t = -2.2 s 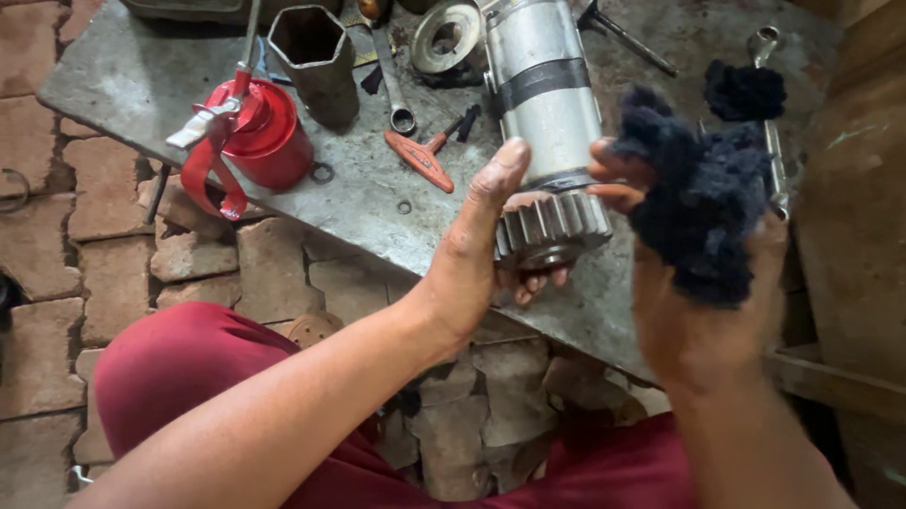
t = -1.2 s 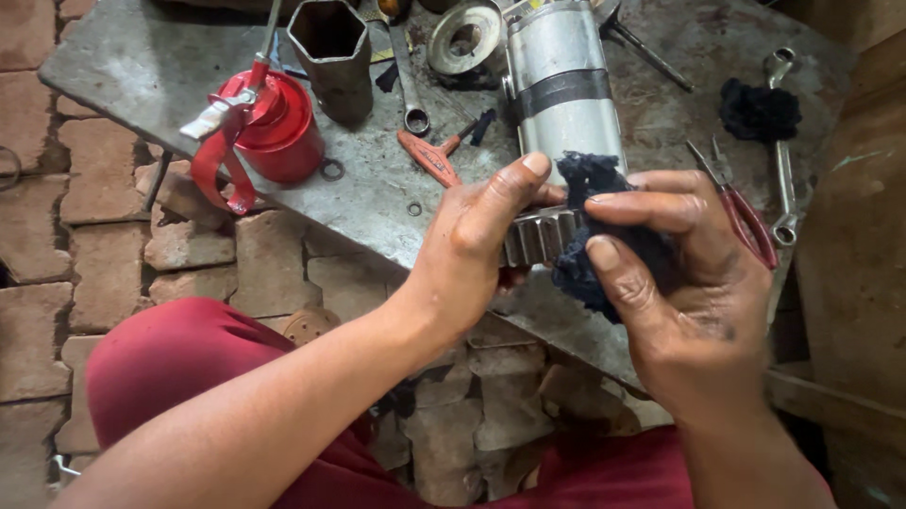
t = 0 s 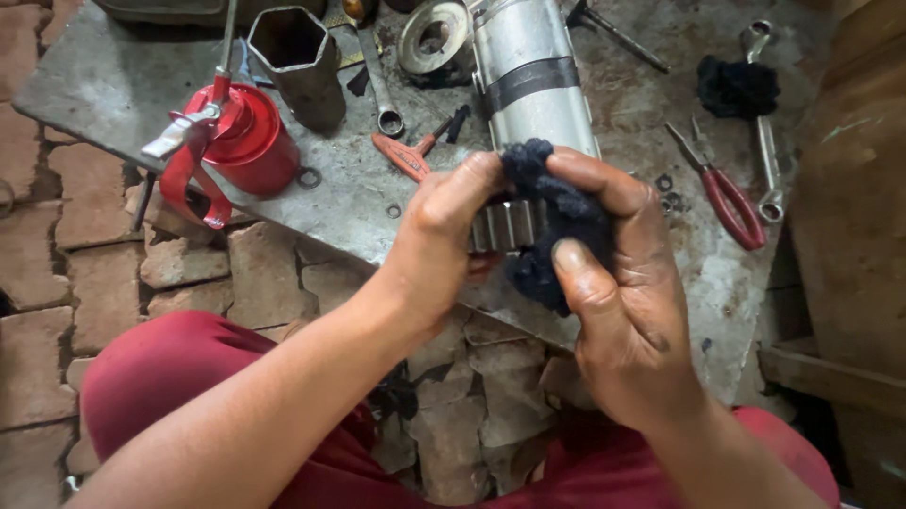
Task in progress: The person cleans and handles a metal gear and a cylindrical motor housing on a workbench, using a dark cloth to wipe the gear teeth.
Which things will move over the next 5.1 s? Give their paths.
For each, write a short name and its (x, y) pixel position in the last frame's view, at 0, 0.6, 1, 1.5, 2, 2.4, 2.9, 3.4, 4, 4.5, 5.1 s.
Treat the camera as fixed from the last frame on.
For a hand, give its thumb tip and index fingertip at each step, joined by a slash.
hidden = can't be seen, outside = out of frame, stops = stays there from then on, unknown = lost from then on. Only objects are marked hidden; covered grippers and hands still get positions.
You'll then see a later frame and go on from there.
metal gear: (510, 225) (512, 250) (515, 249) (525, 242) (498, 224) (515, 241) (499, 233) (501, 230) (525, 221) (510, 219) (533, 245)
dark cloth: (555, 219) (548, 242) (548, 231) (673, 165) (535, 268) (555, 253) (530, 248) (522, 251) (603, 217) (538, 260) (545, 269)
left hand: (486, 156)/(527, 199) (506, 181)/(519, 221) (507, 190)/(512, 220) (508, 186)/(537, 226) (480, 170)/(513, 204) (506, 191)/(507, 221) (491, 183)/(495, 203) (485, 173)/(491, 217) (496, 169)/(514, 213) (490, 162)/(501, 207) (515, 186)/(508, 190)
right hand: (568, 248)/(562, 177) (576, 261)/(570, 227) (568, 242)/(565, 223) (684, 165)/(724, 143) (545, 254)/(567, 217) (567, 225)/(581, 199) (543, 253)/(553, 203) (548, 242)/(538, 194) (623, 169)/(626, 157) (560, 241)/(570, 223) (561, 234)/(584, 227)

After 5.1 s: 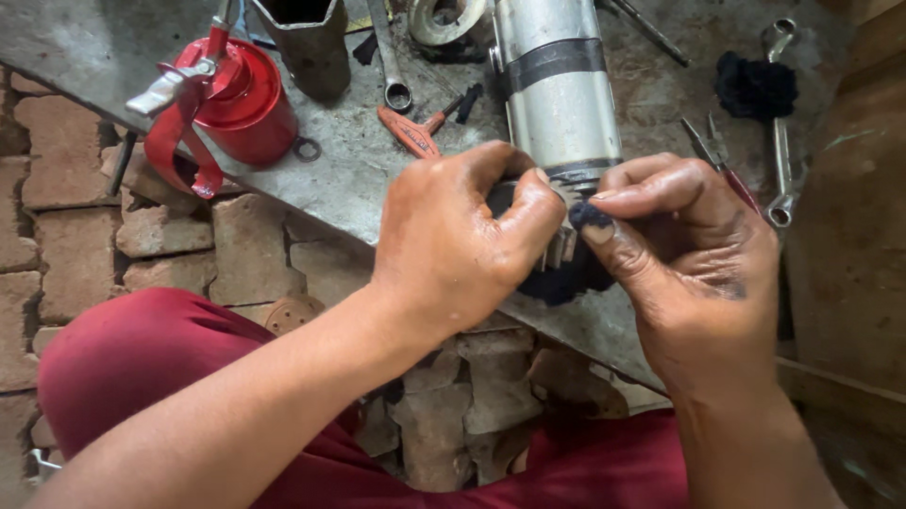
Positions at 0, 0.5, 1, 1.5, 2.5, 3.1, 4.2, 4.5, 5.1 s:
metal gear: (558, 240) (539, 212) (511, 197) (523, 207) (541, 238) (515, 209) (556, 219) (531, 209) (539, 240)
dark cloth: (569, 266) (558, 258) (525, 229) (526, 256) (559, 275) (525, 257) (615, 244) (576, 262) (562, 280)
left hand: (544, 176)/(532, 181) (515, 157)/(510, 205) (490, 151)/(502, 181) (502, 158)/(494, 182) (528, 180)/(525, 203) (504, 163)/(527, 189) (531, 172)/(531, 212) (506, 163)/(525, 196) (526, 176)/(525, 204)
right hand: (588, 230)/(614, 223) (589, 226)/(603, 214) (532, 245)/(559, 215) (550, 236)/(550, 164) (585, 180)/(591, 193) (537, 220)/(569, 208) (677, 165)/(663, 177) (604, 206)/(619, 201) (563, 205)/(589, 213)

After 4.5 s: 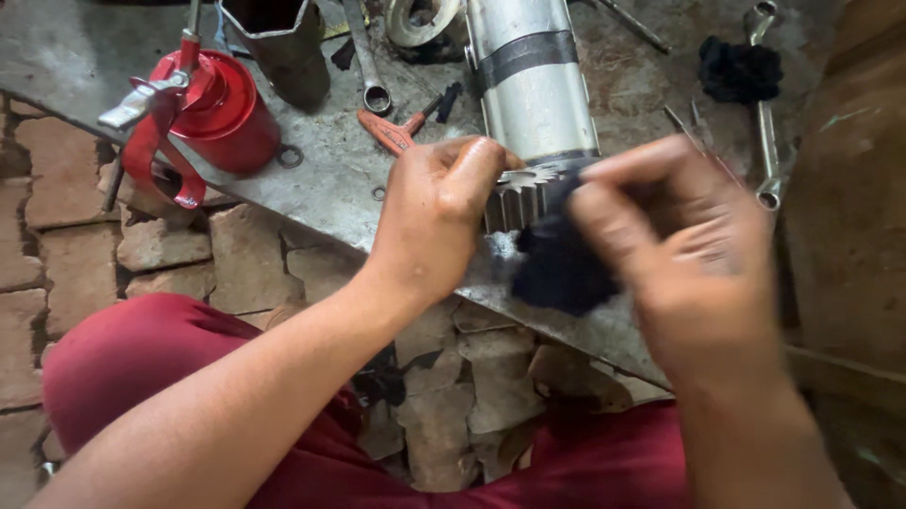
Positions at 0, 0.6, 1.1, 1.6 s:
metal gear: (518, 199) (526, 230) (502, 203) (524, 226)
dark cloth: (563, 252) (550, 270) (499, 265) (532, 279)
left hand: (490, 153)/(513, 186) (511, 165)/(513, 195) (482, 153)/(506, 187) (509, 174)/(513, 194)
right hand: (590, 194)/(605, 188) (549, 194)/(575, 202) (533, 233)/(546, 201) (552, 248)/(570, 222)

